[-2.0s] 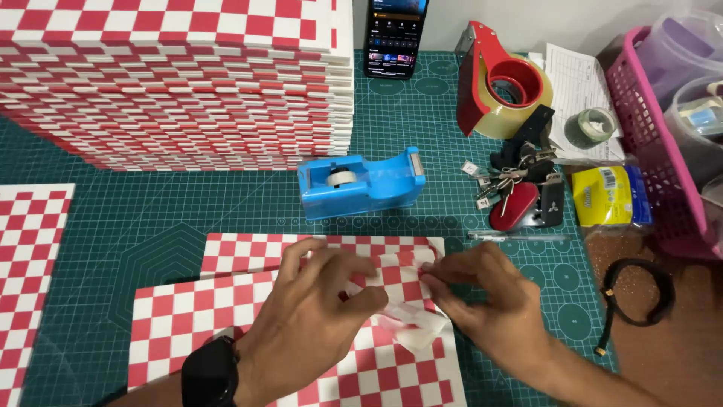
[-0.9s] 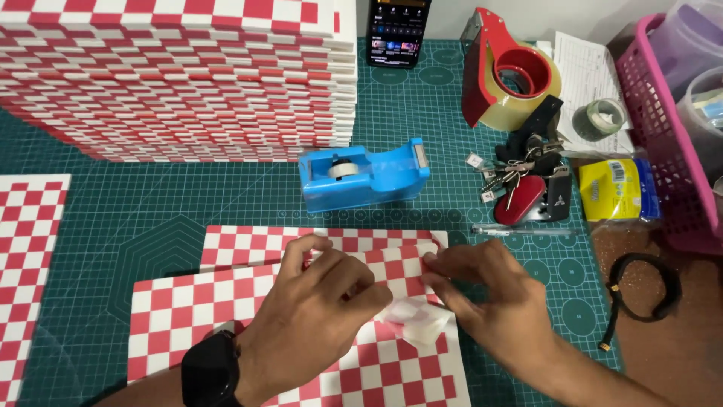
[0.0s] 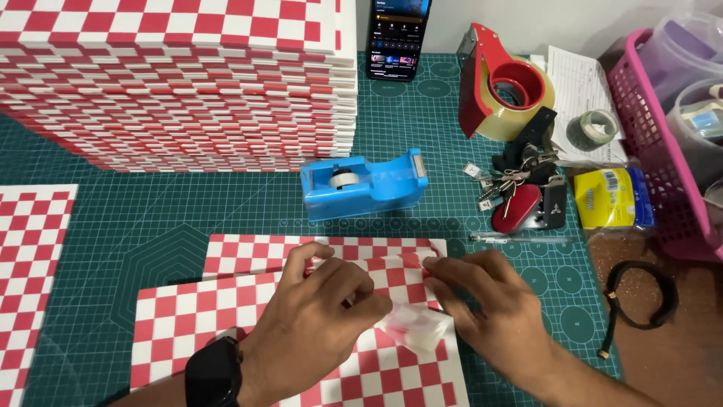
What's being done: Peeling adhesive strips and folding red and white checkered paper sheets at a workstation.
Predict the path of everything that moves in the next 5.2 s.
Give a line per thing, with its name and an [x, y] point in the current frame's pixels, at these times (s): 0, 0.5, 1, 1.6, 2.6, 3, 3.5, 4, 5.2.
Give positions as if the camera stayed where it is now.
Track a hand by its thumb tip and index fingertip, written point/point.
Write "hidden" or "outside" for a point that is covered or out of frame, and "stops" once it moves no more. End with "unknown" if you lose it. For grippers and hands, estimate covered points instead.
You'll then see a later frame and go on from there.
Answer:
batch of red and white checkered paper sheets: [296, 353] [294, 355] [295, 354] [295, 351] [296, 340] [296, 339] [297, 335] [298, 330] [323, 285]
left hand: [349, 289]/[375, 313] [347, 288]/[373, 313] [358, 292]/[373, 308] [350, 290]/[378, 307] [352, 292]/[372, 305] [361, 288]/[376, 303] [377, 295]/[388, 300] [363, 287]/[376, 305] [357, 281]/[364, 295]
right hand: [433, 290]/[436, 265] [439, 295]/[455, 273] [439, 315]/[461, 277] [434, 288]/[442, 270] [451, 302]/[469, 287] [430, 292]/[439, 273] [433, 288]/[440, 265] [450, 294]/[460, 282] [422, 280]/[436, 270]

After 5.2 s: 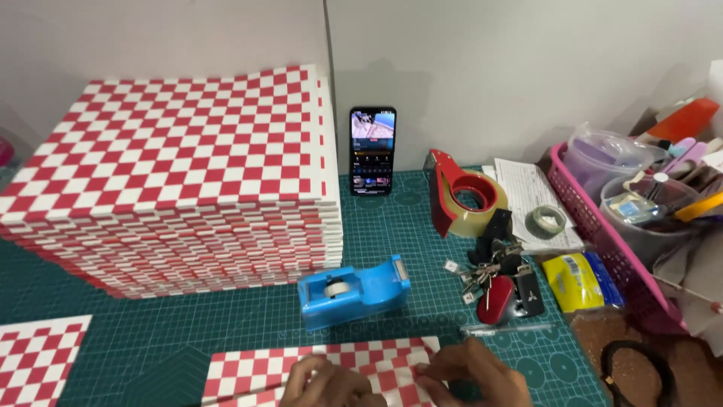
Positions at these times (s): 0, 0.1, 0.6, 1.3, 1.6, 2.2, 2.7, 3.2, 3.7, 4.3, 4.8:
batch of red and white checkered paper sheets: [322, 398] [314, 401] outside outside outside outside outside outside outside outside outside
left hand: [355, 390]/[363, 406] [359, 393]/[366, 385] outside outside outside [362, 399]/[375, 406] [365, 404]/outside outside [358, 400]/outside [358, 399]/outside [360, 392]/[375, 404]
right hand: [418, 383]/[430, 371] [416, 382]/[430, 372] [434, 386]/[433, 364] outside/[435, 397] [430, 397]/[433, 370] [442, 395]/[446, 377] [433, 399]/[442, 370] [438, 380]/[442, 359] [434, 390]/[443, 365] [433, 391]/[434, 366] [431, 392]/[439, 363]

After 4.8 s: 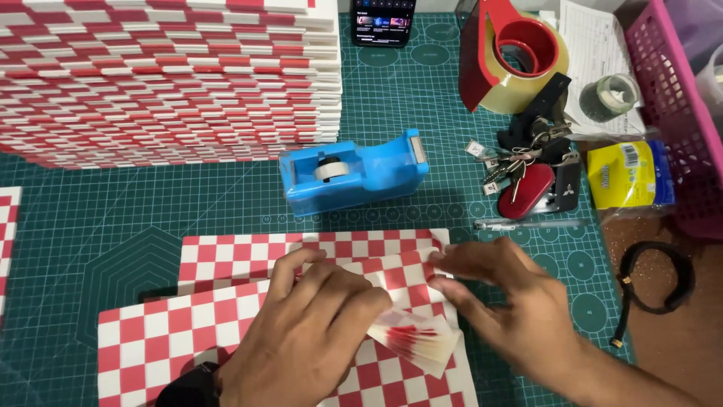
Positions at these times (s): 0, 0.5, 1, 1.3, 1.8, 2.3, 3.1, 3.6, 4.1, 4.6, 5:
batch of red and white checkered paper sheets: [277, 356] [278, 353] [280, 354] [278, 353] [276, 353] [278, 357] [280, 360] [281, 360] [280, 361] [280, 384] outside
left hand: [358, 296]/[377, 310] [361, 304]/[381, 310] [364, 300]/[376, 311] [349, 297]/[382, 300] [364, 304]/[368, 317] [359, 299]/[379, 312] [352, 301]/[373, 315] [352, 297]/[370, 311] [355, 300]/[378, 314] [365, 315]/[375, 314] [381, 342]/[394, 333]
right hand: [440, 293]/[451, 262] [450, 295]/[453, 272] [435, 305]/[448, 285] [439, 290]/[449, 260] [438, 311]/[453, 287] [435, 291]/[447, 265] [438, 289]/[447, 261] [458, 310]/[463, 290] [434, 291]/[448, 265] [447, 376]/[464, 355] outside/[437, 406]

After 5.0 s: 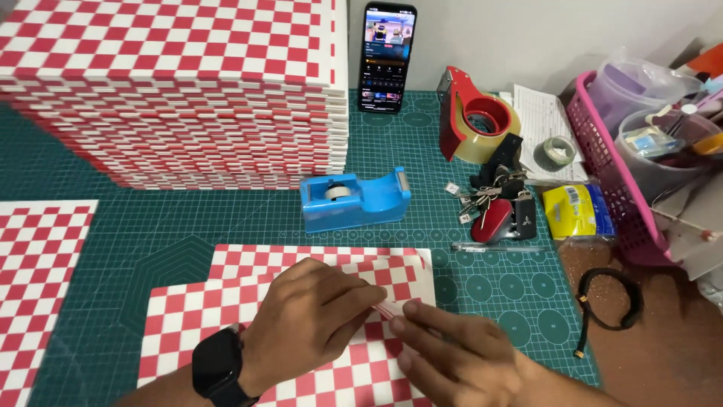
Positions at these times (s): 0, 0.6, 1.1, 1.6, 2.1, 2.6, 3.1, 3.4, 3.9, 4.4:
batch of red and white checkered paper sheets: [288, 353] [288, 358] [285, 356] [266, 370] [265, 388] outside outside [309, 363] [329, 341] [349, 320]
thin stack of red and white checkered paper sheets: [28, 294] [28, 294] [28, 294] [28, 294] [28, 294] [28, 294] [28, 294] [28, 294] [28, 294] [39, 278]
left hand: [369, 305]/[379, 297] [361, 301]/[381, 306] [362, 306]/[378, 313] [356, 353]/[367, 353] [341, 387]/[356, 392] outside/[236, 381] [358, 320]/[373, 303] [259, 245]/[267, 195] outside outside
right hand: [418, 395]/[410, 353] [399, 349]/[412, 325] [406, 356]/[408, 330] [405, 399]/[383, 345] outside/[368, 355] outside/[371, 346] [434, 393]/[401, 334] [413, 319]/[397, 298] [388, 311]/[386, 287] [425, 289]/[430, 266]

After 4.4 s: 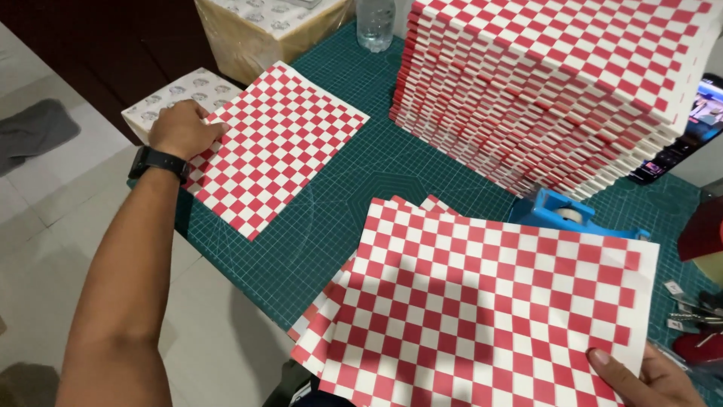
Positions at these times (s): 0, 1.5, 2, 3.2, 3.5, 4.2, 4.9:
batch of red and white checkered paper sheets: [486, 322] [626, 315] [491, 343] [480, 269] [525, 246] [556, 307] [552, 307]
thin stack of red and white checkered paper sheets: [273, 147] [409, 239] [454, 313] [442, 295] [480, 273] [546, 308] [546, 312]
left hand: [228, 126]/[205, 120] [310, 144]/[322, 116] [460, 239]/[452, 231] [363, 227]/[360, 209] [386, 251]/[387, 215] [404, 270]/[407, 226] [397, 261]/[403, 231]
right hand: [593, 348]/[603, 334] [601, 347]/[570, 314] [625, 329]/[584, 299] [660, 355]/[628, 309] [719, 398]/outside [710, 397]/outside [653, 406]/[693, 381]

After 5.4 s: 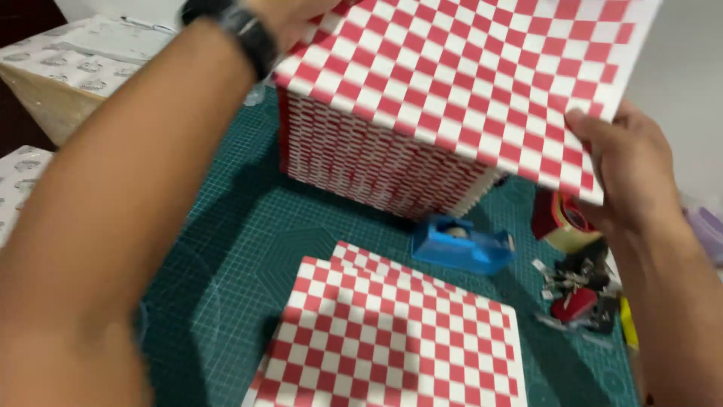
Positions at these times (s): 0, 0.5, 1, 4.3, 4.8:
batch of red and white checkered paper sheets: [474, 74] [413, 76] [406, 73] [406, 88] [406, 88]
thin stack of red and white checkered paper sheets: [474, 68] [412, 71] [405, 68] [408, 86] [408, 86]
left hand: outside [309, 1]/[307, 8] [295, 74]/[287, 60] unknown
right hand: [566, 112]/[574, 102] [498, 93]/[506, 101] [495, 92]/[505, 101] [516, 292]/[509, 287] [515, 293]/[508, 287]

